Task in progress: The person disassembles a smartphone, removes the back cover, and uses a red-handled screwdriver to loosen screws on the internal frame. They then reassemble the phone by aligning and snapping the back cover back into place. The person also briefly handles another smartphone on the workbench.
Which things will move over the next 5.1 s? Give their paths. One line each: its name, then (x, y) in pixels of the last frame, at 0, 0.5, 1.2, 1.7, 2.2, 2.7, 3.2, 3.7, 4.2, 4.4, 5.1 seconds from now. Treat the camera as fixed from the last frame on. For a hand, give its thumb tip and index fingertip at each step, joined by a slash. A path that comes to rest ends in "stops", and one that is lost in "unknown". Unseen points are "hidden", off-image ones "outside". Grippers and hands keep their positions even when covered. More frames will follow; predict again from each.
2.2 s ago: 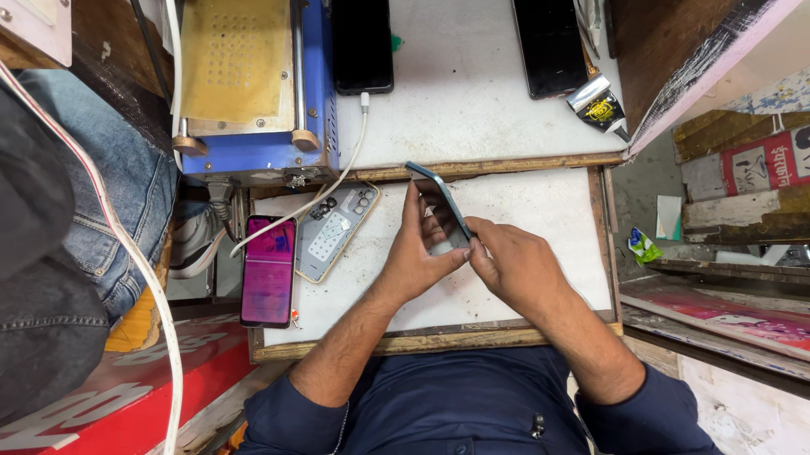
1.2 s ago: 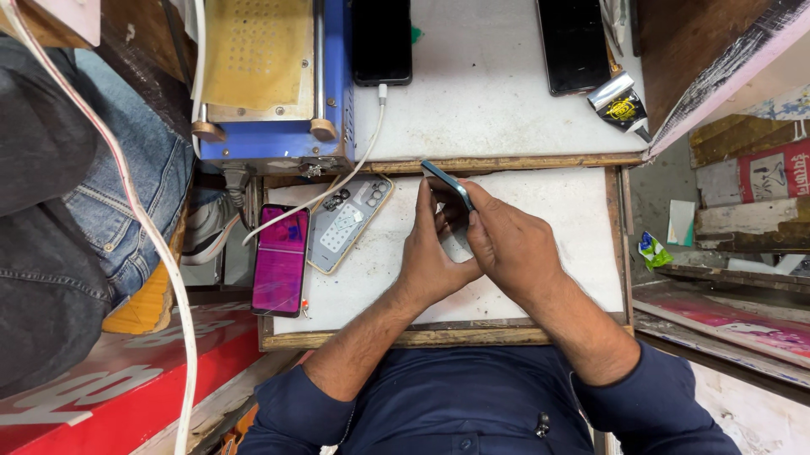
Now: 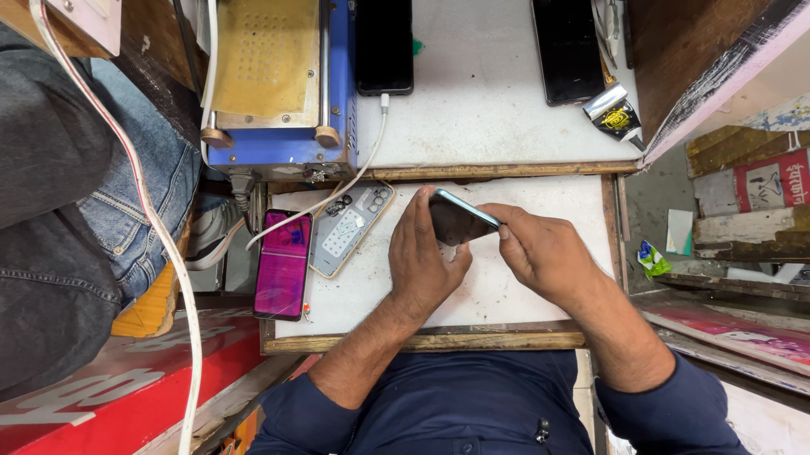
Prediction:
smartphone body with teal circuit board: (458, 220) (470, 227) (455, 240) (458, 248) (473, 264) (467, 265) hidden hidden hidden hidden hidden
light blue phone inner frame with yellow patches: (466, 211) (473, 215) (457, 238) (461, 246) (475, 262) (470, 263) (498, 249) stops
left hand: (463, 244)/(426, 191) (455, 242)/(443, 201) (444, 279)/(447, 245) (437, 289)/(437, 241) (460, 307)/(447, 258) (460, 309)/(448, 259) (448, 305)/(446, 257) (451, 297)/(441, 263) (446, 303)/(441, 266) stops
right hand: (497, 233)/(485, 205) (503, 251)/(494, 217) (524, 233)/(509, 212) (566, 427)/(510, 382) (529, 277)/(526, 263) (500, 251)/(493, 206) (431, 285)/(428, 230) (415, 291)/(420, 241) (426, 284)/(425, 264) (414, 286)/(422, 265) (403, 284)/(426, 262)

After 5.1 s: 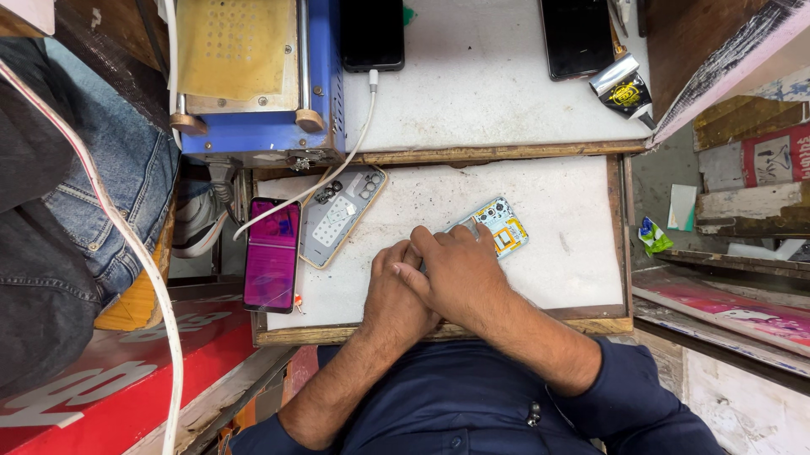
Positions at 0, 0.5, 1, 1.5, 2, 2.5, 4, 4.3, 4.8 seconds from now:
smartphone body with teal circuit board: hidden hidden (467, 249) (467, 249) (467, 249) (471, 246) (472, 231) (474, 233) (466, 230)
light blue phone inner frame with yellow patches: (491, 234) (494, 230) (473, 248) (382, 217) (372, 218) (352, 219) stops
left hand: (446, 293)/(434, 253) (449, 292)/(434, 260) (454, 296)/(446, 248) (384, 264)/(356, 218) (376, 262)/(349, 222) (441, 300)/(450, 251) (468, 219)/(469, 204) (469, 216)/(467, 205) (459, 224)/(461, 213)
right hand: (398, 271)/(422, 247) (400, 282)/(424, 247) (537, 169)/(524, 173) (548, 189)/(546, 180) (538, 194)/(534, 183) (536, 196)/(529, 190) (508, 219)/(494, 201) (494, 227)/(488, 203) (487, 227)/(483, 197)

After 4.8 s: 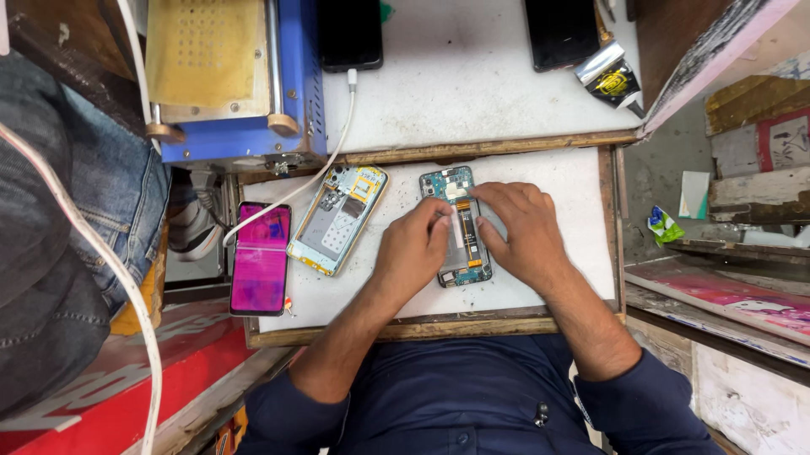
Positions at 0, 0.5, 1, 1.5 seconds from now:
left hand: (449, 220)/(452, 209) (453, 294)/(453, 269) (465, 293)/(464, 268) (430, 231)/(417, 197)
right hand: (478, 222)/(473, 192) (472, 216)/(472, 202) (520, 263)/(517, 257) (467, 287)/(482, 234)

